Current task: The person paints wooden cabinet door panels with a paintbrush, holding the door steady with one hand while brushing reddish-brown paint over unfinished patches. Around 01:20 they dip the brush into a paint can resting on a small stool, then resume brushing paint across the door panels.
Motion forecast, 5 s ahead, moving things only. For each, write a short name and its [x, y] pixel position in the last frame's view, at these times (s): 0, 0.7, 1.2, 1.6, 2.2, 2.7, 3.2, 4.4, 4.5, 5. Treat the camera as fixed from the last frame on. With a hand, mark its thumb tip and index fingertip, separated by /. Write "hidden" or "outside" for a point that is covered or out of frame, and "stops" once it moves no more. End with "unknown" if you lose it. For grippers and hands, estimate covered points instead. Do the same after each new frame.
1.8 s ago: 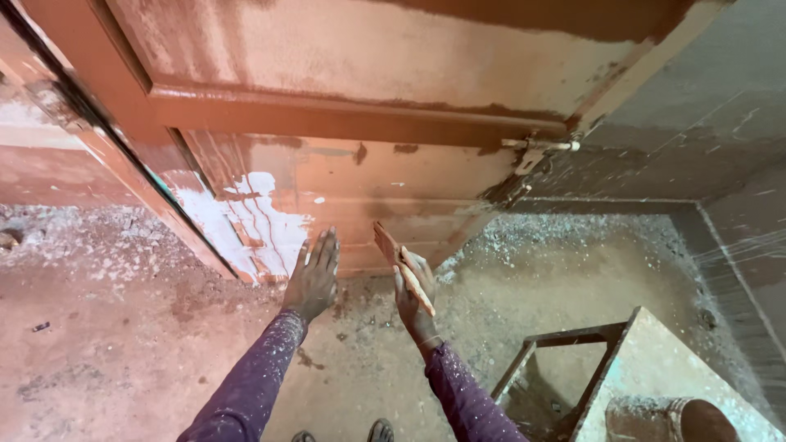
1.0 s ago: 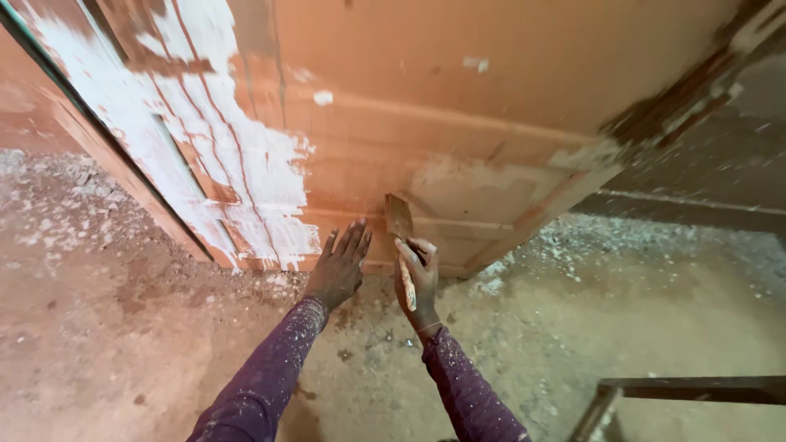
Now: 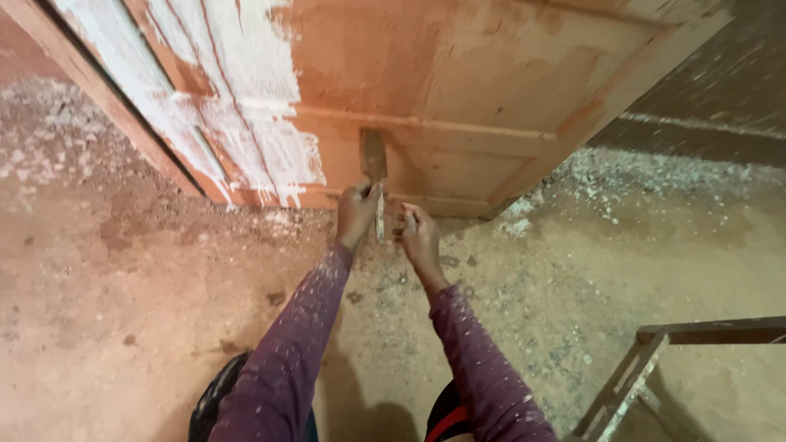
wooden-handled paintbrush: [377, 180] [410, 177] [418, 180] [422, 181] [418, 178] [426, 180] [403, 177] [386, 175] [407, 178] [381, 181]
left hand: [384, 179]/[379, 192] [378, 169]/[353, 147] [381, 167]/[350, 135] [387, 168]/[356, 135] [391, 162]/[358, 128] [366, 148]/[346, 131] [357, 144]/[348, 128] [355, 144]/[343, 129] [357, 146]/[343, 129] [352, 145]/[326, 132]
right hand: [405, 208]/[400, 201] [405, 196]/[404, 185] [412, 199]/[420, 182] [411, 199]/[422, 183] [406, 197]/[414, 180] [418, 202]/[427, 186] [397, 199]/[405, 184] [389, 199]/[395, 182] [403, 196]/[409, 180] [388, 201]/[389, 183]

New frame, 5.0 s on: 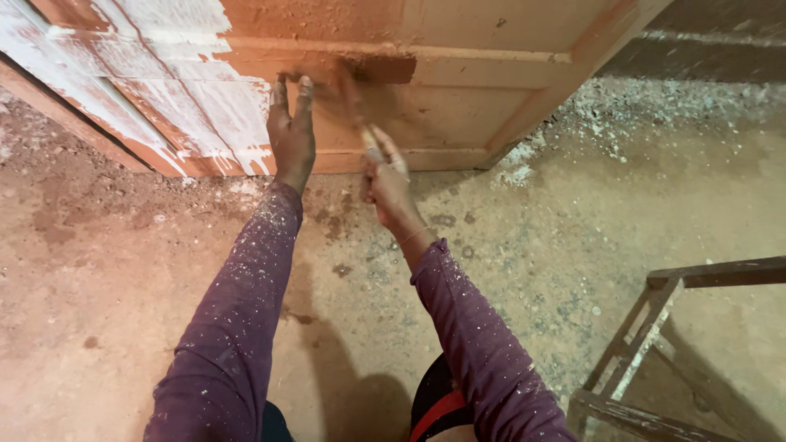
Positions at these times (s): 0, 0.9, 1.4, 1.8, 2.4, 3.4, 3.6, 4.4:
wooden-handled paintbrush: [359, 118] [341, 120] [385, 113] [387, 110] [365, 112] [382, 109] [362, 114] [344, 112]
left hand: [312, 70]/[279, 57] [313, 74]/[288, 58] [316, 74]/[291, 57] [303, 66]/[294, 53] [296, 64]/[285, 47] [302, 68]/[294, 39] [289, 60]/[288, 47] [246, 13]/[256, 10]
right hand: [369, 142]/[369, 120] [355, 146]/[351, 124] [378, 142]/[388, 120] [383, 139]/[393, 118] [371, 144]/[376, 125] [385, 138]/[392, 121] [367, 140]/[374, 127] [350, 128]/[349, 116]

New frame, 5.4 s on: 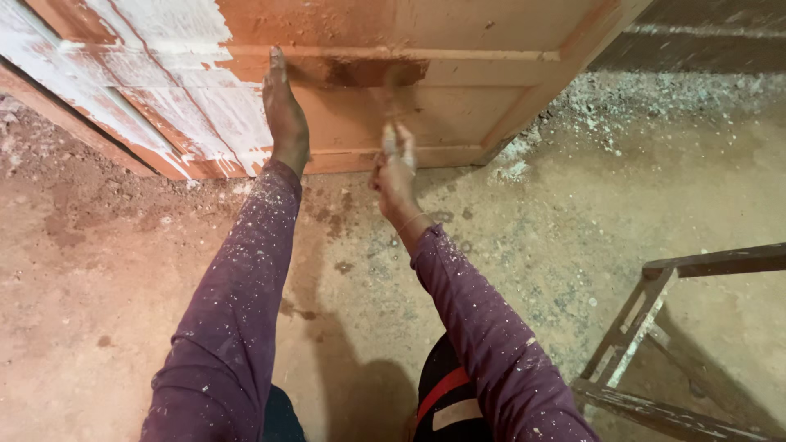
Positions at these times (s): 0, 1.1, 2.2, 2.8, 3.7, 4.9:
wooden-handled paintbrush: [391, 110] [407, 111] [353, 118] [351, 114] [349, 117] [408, 115]
left hand: [278, 46]/[272, 15] [315, 45]/[305, 20] [290, 58]/[275, 53] [240, 60]/[233, 52] [239, 63]/[232, 45] [300, 68]/[288, 56]
right hand: [385, 125]/[394, 114] [408, 125]/[411, 120] [352, 127]/[355, 113] [341, 134]/[352, 122] [345, 134]/[350, 123] [401, 126]/[410, 116]

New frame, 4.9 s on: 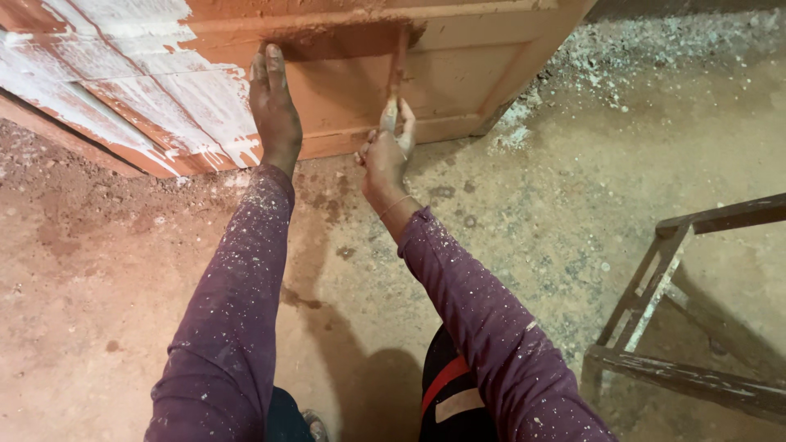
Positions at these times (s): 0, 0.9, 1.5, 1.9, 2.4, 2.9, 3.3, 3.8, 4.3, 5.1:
wooden-handled paintbrush: [395, 81] [340, 92] [344, 84] [333, 88] [364, 76] [311, 82] [307, 84] [344, 85] [285, 96] [343, 84]
left hand: [272, 38]/[260, 27] [290, 39]/[278, 28] [288, 42]/[280, 30] [265, 47]/[260, 31] [251, 59]/[240, 25] [234, 74]/[219, 28] [209, 52]/[198, 26] [211, 58]/[196, 29] [171, 65]/[158, 45] [173, 58]/[154, 28]
right hand: [389, 94]/[398, 82] [350, 105]/[348, 87] [353, 105]/[355, 88] [334, 107]/[342, 92] [350, 103]/[367, 70] [301, 112]/[308, 75] [322, 124]/[321, 98] [328, 116]/[340, 84] [292, 133]/[287, 90] [332, 114]/[344, 75]

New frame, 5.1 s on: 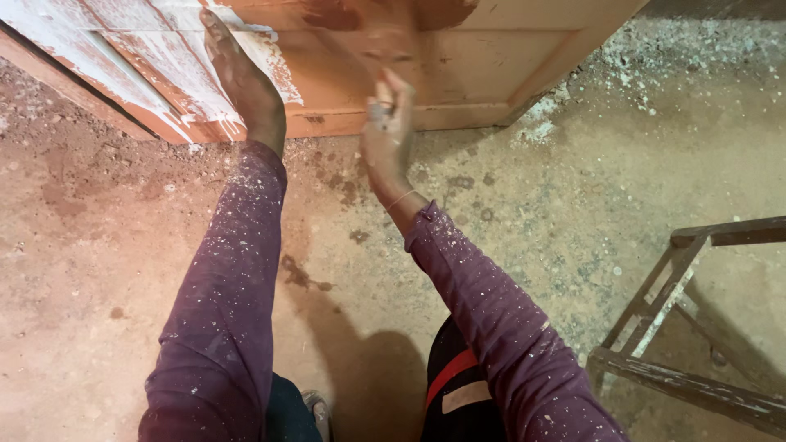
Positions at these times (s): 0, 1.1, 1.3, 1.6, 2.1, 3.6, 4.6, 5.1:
wooden-handled paintbrush: [387, 61] [341, 66] [459, 62] [472, 58] [440, 51] [448, 66] [316, 72] [346, 67]
left hand: [209, 16]/outside [242, 14]/outside [247, 14]/outside [271, 18]/outside [304, 44]/outside [273, 21]/[259, 2] [218, 23]/[206, 4] [207, 23]/[208, 8]
right hand: [372, 92]/[389, 51] [350, 96]/[346, 68] [444, 60]/[467, 47] [460, 80]/[468, 73] [437, 76]/[440, 56] [431, 92]/[454, 67] [325, 105]/[333, 73] [338, 98]/[365, 73]

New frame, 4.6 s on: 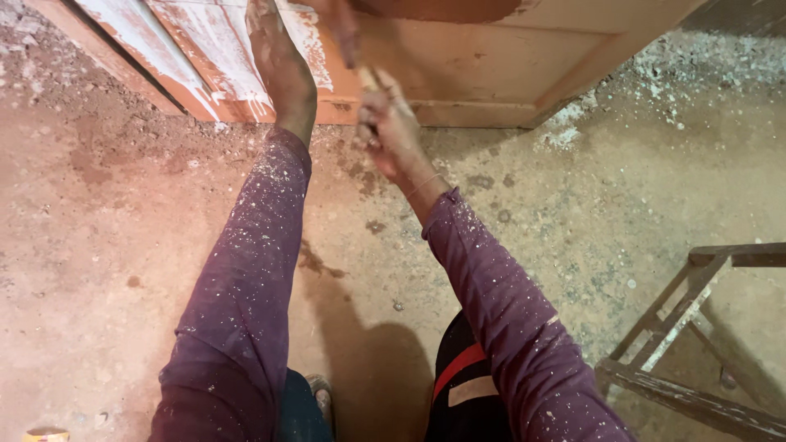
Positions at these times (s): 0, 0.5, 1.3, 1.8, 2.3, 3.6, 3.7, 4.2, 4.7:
wooden-handled paintbrush: [354, 54] [385, 52] [344, 56] [430, 55] [447, 57] [489, 55] [445, 61] [524, 70] [515, 70]
left hand: outside outside outside outside [311, 5]/outside [350, 6]/outside [343, 2]/outside [390, 4]/outside outside
right hand: [361, 88]/[370, 57] [374, 82]/[402, 60] [346, 82]/[362, 59] [419, 66]/[436, 65] [435, 80]/[450, 69] [482, 79]/[495, 71] [456, 86]/[457, 81] [507, 111]/[526, 84] [507, 114]/[525, 83]

